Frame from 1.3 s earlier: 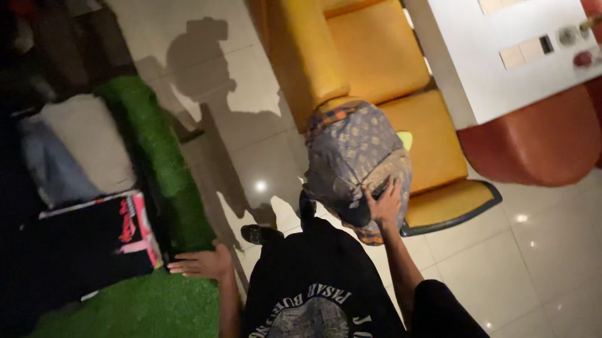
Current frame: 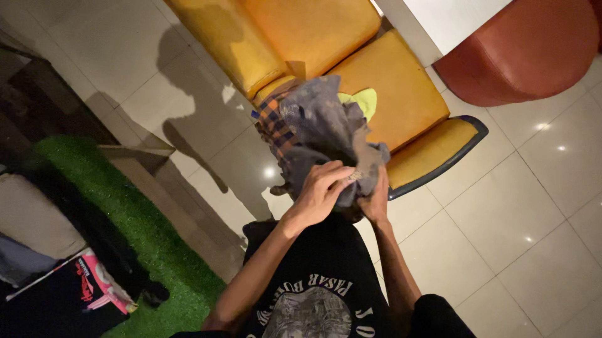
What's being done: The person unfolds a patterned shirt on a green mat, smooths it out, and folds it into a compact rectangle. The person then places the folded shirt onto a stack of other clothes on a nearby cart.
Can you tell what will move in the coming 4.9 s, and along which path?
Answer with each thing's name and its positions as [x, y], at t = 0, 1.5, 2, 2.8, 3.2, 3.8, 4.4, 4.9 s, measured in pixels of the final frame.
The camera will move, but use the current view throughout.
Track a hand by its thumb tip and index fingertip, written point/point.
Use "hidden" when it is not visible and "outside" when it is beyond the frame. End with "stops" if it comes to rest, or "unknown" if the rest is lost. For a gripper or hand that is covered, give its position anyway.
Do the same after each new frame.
grey shirt with gold pattern: [334, 141] [246, 185] [189, 241] outside outside outside outside outside
left hand: [348, 180]/[353, 170] [202, 241]/[194, 219] [135, 315]/[145, 282] outside outside outside outside outside
right hand: [361, 196]/[377, 165] [290, 189]/[303, 140] [265, 193]/[263, 186] [75, 227]/[59, 220] outside outside outside outside

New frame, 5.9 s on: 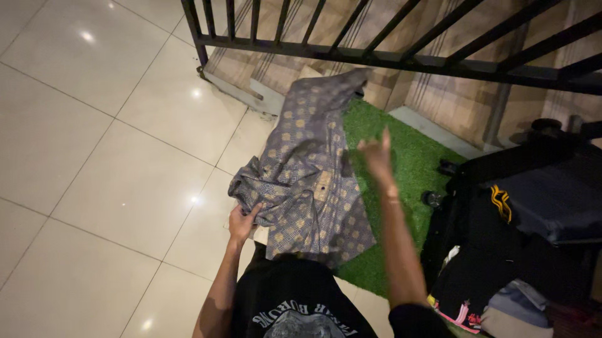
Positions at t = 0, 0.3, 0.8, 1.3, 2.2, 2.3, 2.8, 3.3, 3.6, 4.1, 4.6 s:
grey shirt with gold pattern: [306, 174] [305, 170] [311, 174] [332, 170] [312, 169] [312, 166] [315, 164] [315, 172] [315, 170] [316, 172] [324, 192]
left hand: [260, 204]/[257, 205] [260, 201]/[255, 205] [256, 198]/[251, 206] [266, 212]/[267, 220] [240, 212]/[234, 212] [250, 224]/[231, 223] [262, 198]/[259, 172] [189, 173]/[188, 172] [231, 207]/[211, 200] [234, 214]/[227, 205] [238, 218]/[203, 227]
right hand: [356, 140]/[362, 139] [341, 245]/[364, 230] [365, 230]/[369, 235] [433, 201]/[449, 201] [375, 227]/[381, 220] [364, 233]/[381, 220] [351, 242]/[372, 229] [356, 245]/[384, 232] [329, 248]/[348, 238] [336, 257]/[336, 253] [411, 313]/[411, 306]

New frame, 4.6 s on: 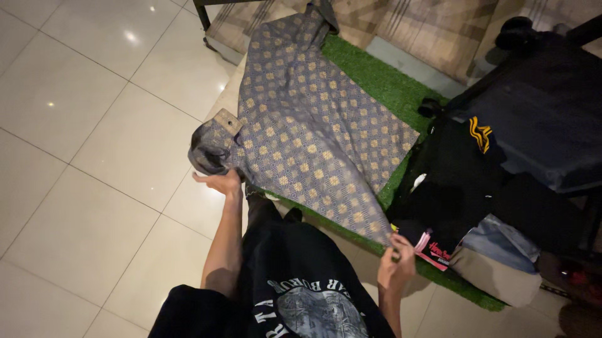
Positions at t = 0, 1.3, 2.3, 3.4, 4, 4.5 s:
grey shirt with gold pattern: [310, 131] [297, 127] [303, 123] [286, 122] stops
left hand: [232, 166]/[197, 171] [203, 144]/[170, 135] [250, 112]/[261, 122] [224, 113]/[201, 94] [253, 126]/[248, 103] [250, 122]/[250, 105]
right hand: [395, 243]/[395, 236] [337, 213]/[346, 195] [306, 187]/[344, 168] [303, 191]/[343, 171] [358, 163]/[384, 153] [386, 140]/[394, 134]

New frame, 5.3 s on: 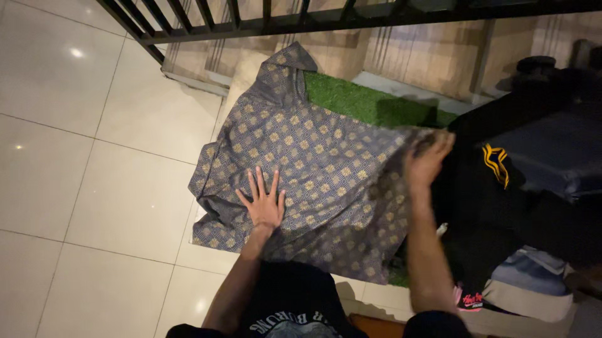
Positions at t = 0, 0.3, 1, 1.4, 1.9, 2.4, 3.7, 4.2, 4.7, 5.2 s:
grey shirt with gold pattern: [306, 178] [310, 173] [314, 167] [312, 165] [312, 161] [315, 157] [310, 165] [320, 163] [315, 164] [322, 170]
left hand: [282, 190]/[276, 170] [274, 193]/[271, 171] [288, 120]/[269, 92] [305, 73]/[304, 58] [277, 28]/[276, 32] outside/[253, 9] [170, 48]/[186, 59] [234, 54]/[233, 57] [253, 191]/[238, 168] [235, 183]/[211, 174]
right hand: [412, 147]/[444, 129] [340, 182]/[366, 173] [342, 182]/[361, 168] [340, 180]/[360, 167] [343, 180]/[361, 167] [343, 183]/[362, 169] [343, 184]/[362, 170] [344, 184]/[363, 171] [345, 182]/[365, 170] [353, 180]/[373, 171]

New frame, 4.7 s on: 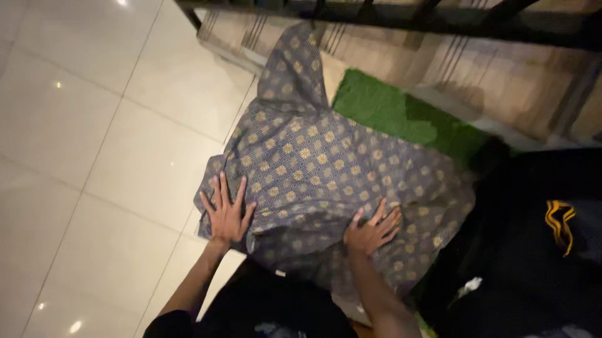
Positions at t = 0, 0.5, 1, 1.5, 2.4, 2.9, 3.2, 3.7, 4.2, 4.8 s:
grey shirt with gold pattern: [331, 183] [338, 190] [344, 189] [353, 191] [357, 205] [354, 191] [352, 200] [357, 205] [356, 228] [355, 238]
left hand: [255, 202]/[243, 175] [238, 188]/[215, 173] [275, 250]/[260, 219] [280, 250]/[272, 217] [238, 218]/[214, 204] [244, 217]/[243, 203] [246, 235]/[246, 218] [248, 246]/[253, 236] [258, 262]/[266, 249] [268, 262]/[264, 232]
right hand: [362, 207]/[387, 199] [371, 207]/[396, 201] [369, 267]/[393, 260] [397, 291]/[410, 292] [431, 314]/[430, 314] [370, 309]/[373, 304] [318, 290]/[329, 278] [288, 272]/[308, 255] [266, 282]/[289, 257] [294, 290]/[279, 280]

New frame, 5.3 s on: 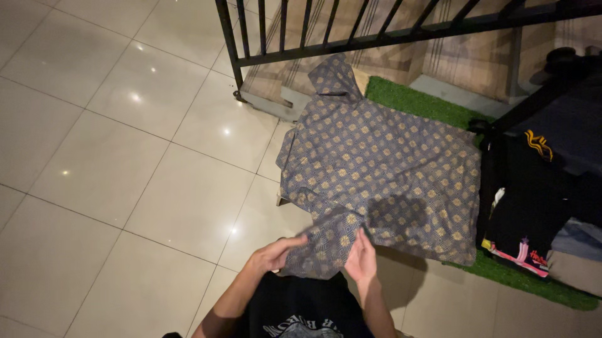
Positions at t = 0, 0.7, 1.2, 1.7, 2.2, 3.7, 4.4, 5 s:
grey shirt with gold pattern: [378, 178] [372, 173] [371, 170] [371, 169] [371, 162] [353, 176] stops
left hand: [307, 237]/[315, 238] [314, 235]/[325, 238] [281, 224]/[289, 216] [304, 231]/[309, 222] [296, 210]/[293, 212] [262, 217]/[261, 221] [317, 203]/[305, 187] [286, 202]/[274, 187]
right hand: [361, 229]/[345, 222] [325, 259]/[350, 237] [313, 271]/[318, 255] [355, 235]/[369, 224] [418, 182]/[425, 167] [405, 156]/[407, 157] [373, 168]/[389, 154] [371, 169]/[387, 155]

